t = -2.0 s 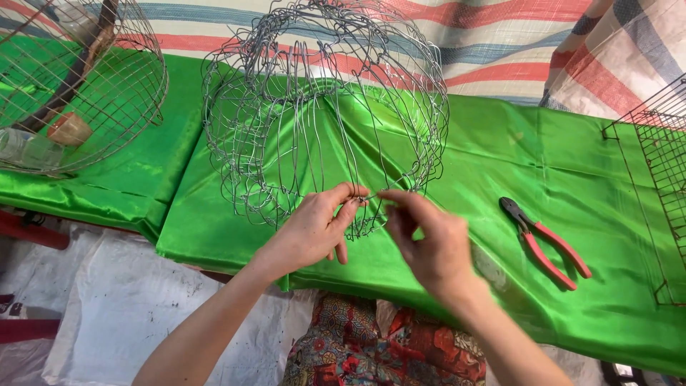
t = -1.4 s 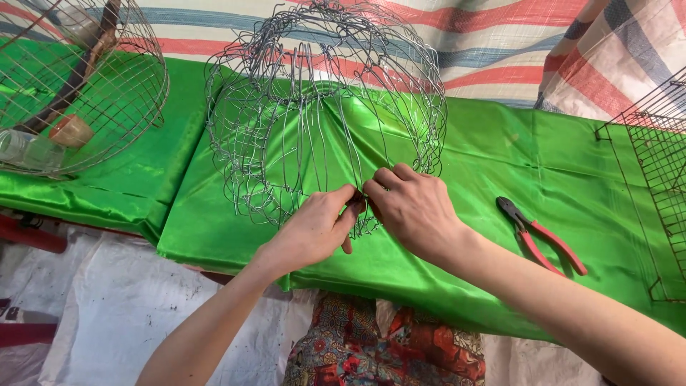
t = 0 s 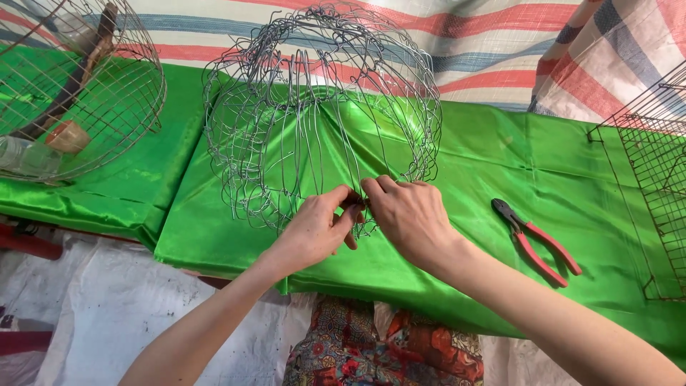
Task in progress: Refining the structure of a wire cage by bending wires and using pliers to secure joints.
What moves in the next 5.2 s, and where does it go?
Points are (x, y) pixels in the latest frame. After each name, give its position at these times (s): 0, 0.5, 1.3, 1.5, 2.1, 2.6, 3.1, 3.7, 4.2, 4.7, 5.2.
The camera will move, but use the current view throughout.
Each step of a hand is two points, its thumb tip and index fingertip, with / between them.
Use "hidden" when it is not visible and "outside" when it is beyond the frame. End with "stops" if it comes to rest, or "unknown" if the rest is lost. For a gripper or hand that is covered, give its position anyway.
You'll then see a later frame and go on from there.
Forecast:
left hand: (357, 211)/(363, 211) (357, 215)/(365, 208) (358, 212)/(367, 205) (357, 211)/(365, 202) (357, 187)/(366, 192) (356, 163)/(369, 169) (358, 157)/(375, 167) (349, 194)/(363, 196) (346, 171)/(361, 177) (344, 159)/(362, 170) (354, 183)/(370, 186)
right hand: (375, 198)/(378, 199) (384, 200)/(381, 204) (373, 219)/(376, 220) (383, 243)/(384, 244) (395, 222)/(396, 225) (375, 192)/(379, 197) (372, 182)/(384, 183) (380, 215)/(382, 212) (384, 216)/(380, 218) (383, 195)/(379, 198) (389, 206)/(386, 209)

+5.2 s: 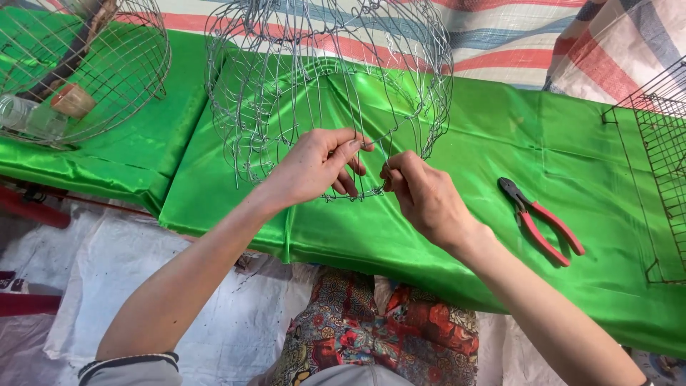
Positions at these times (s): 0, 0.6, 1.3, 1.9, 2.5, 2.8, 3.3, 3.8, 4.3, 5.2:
silver dome-shaped wire cage: (328, 86) (329, 91) (329, 95) (329, 92) (328, 86) (329, 86) (328, 90) (339, 85) (340, 81) (332, 45)
left hand: (358, 144)/(374, 149) (357, 164)/(371, 166) (355, 164)/(373, 161) (356, 163)/(374, 161) (357, 162)/(374, 164) (359, 162)/(368, 176) (368, 180)/(369, 174) (383, 169)/(374, 174) (371, 160)/(370, 156) (346, 81)/(341, 82)
right hand: (393, 171)/(390, 173) (388, 183)/(390, 179) (393, 196)/(392, 184) (386, 177)/(394, 183) (377, 160)/(378, 143) (369, 156)/(378, 151) (372, 164)/(381, 164) (381, 162)/(384, 163) (409, 199)/(421, 166) (362, 154)/(395, 118)

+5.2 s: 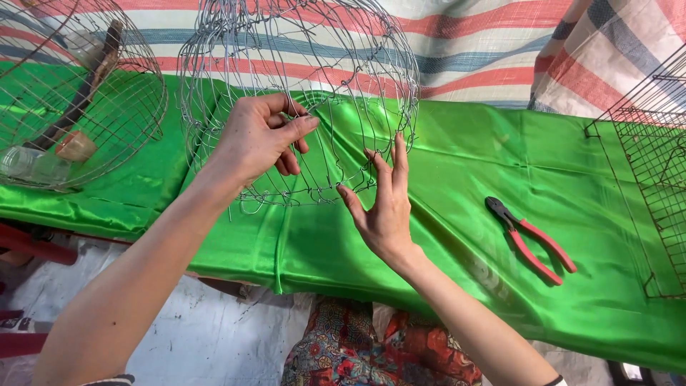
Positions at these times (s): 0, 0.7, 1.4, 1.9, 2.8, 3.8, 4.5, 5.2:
silver dome-shaped wire cage: (299, 91) (298, 95) (296, 99) (298, 105) (295, 84) (297, 113) stops
left hand: (313, 123)/(309, 123) (318, 133)/(312, 139) (317, 143)/(313, 148) (323, 156)/(320, 158) (310, 106)/(307, 109) (317, 180)/(316, 182) (317, 188)/(318, 188) (324, 182)/(323, 183)
right hand: (338, 186)/(366, 152) (343, 191)/(364, 161) (353, 191)/(360, 161) (358, 194)/(362, 169) (361, 198)/(375, 189) (354, 207)/(361, 196) (363, 216)/(348, 199) (362, 215)/(351, 197)

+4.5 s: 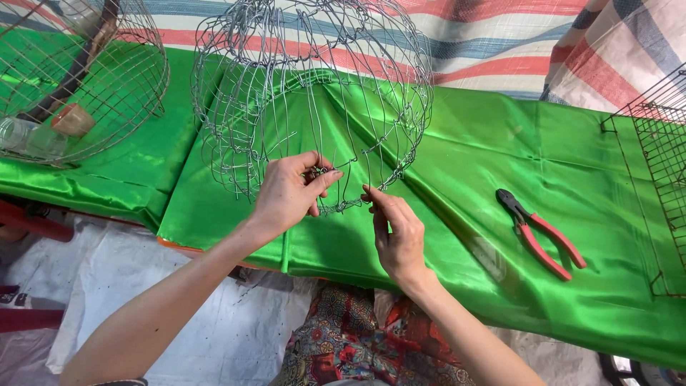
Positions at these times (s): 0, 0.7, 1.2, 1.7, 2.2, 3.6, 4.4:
silver dome-shaped wire cage: (313, 100) (316, 97) (314, 89) (315, 80) (306, 85) (310, 93) (310, 105)
left hand: (333, 175)/(333, 175) (340, 169)/(339, 170) (347, 153)/(346, 152) (371, 111)/(365, 119) (354, 136)/(350, 137) (350, 178)/(348, 185) (352, 185)/(347, 182)
right hand: (378, 206)/(364, 187) (376, 204)/(367, 185) (385, 196)/(393, 162) (267, 294)/(204, 306) (338, 236)/(326, 230) (353, 174)/(359, 172) (360, 190)/(357, 173)

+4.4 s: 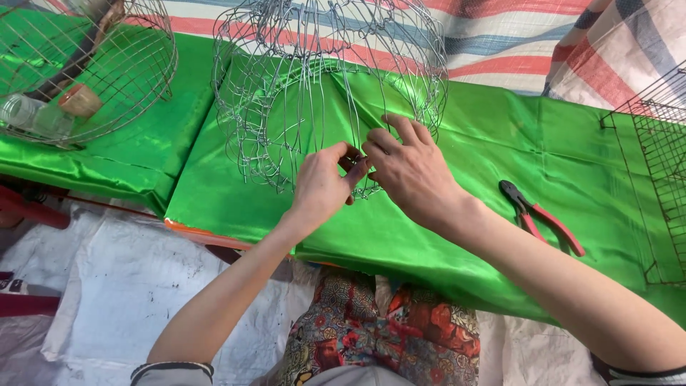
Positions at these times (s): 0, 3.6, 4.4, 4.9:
silver dome-shaped wire cage: (330, 88) (368, 77) (378, 84) (385, 91)
left hand: (367, 168)/(362, 165) (325, 29)/(315, 8) unknown
right hand: (375, 174)/(373, 157) (442, 186)/(440, 181) (458, 180)/(459, 172) (408, 218)/(402, 206)

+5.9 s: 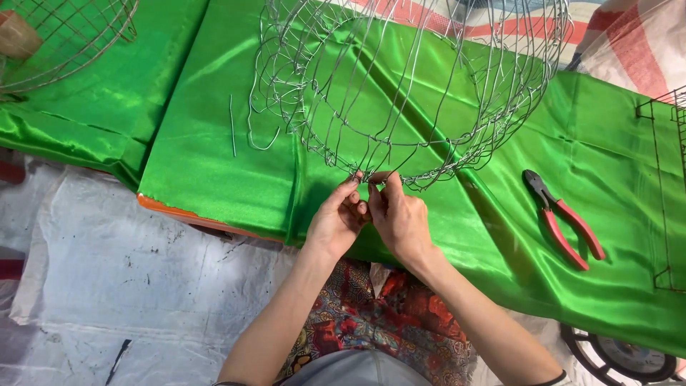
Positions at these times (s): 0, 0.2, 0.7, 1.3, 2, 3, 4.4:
silver dome-shaped wire cage: (416, 66) (416, 65) (417, 65) (419, 64) (417, 67) (414, 64) (429, 57)
left hand: (355, 183)/(359, 174) (356, 182)/(358, 174) (356, 180)/(357, 174) (357, 180)/(358, 174) (357, 180)/(357, 174) (368, 191)/(364, 185) (401, 175)/(400, 170)
right hand: (376, 192)/(374, 181) (379, 193)/(379, 184) (386, 194)/(384, 184) (376, 192)/(376, 180) (395, 192)/(392, 182) (396, 193)/(395, 186) (398, 196)/(399, 184)

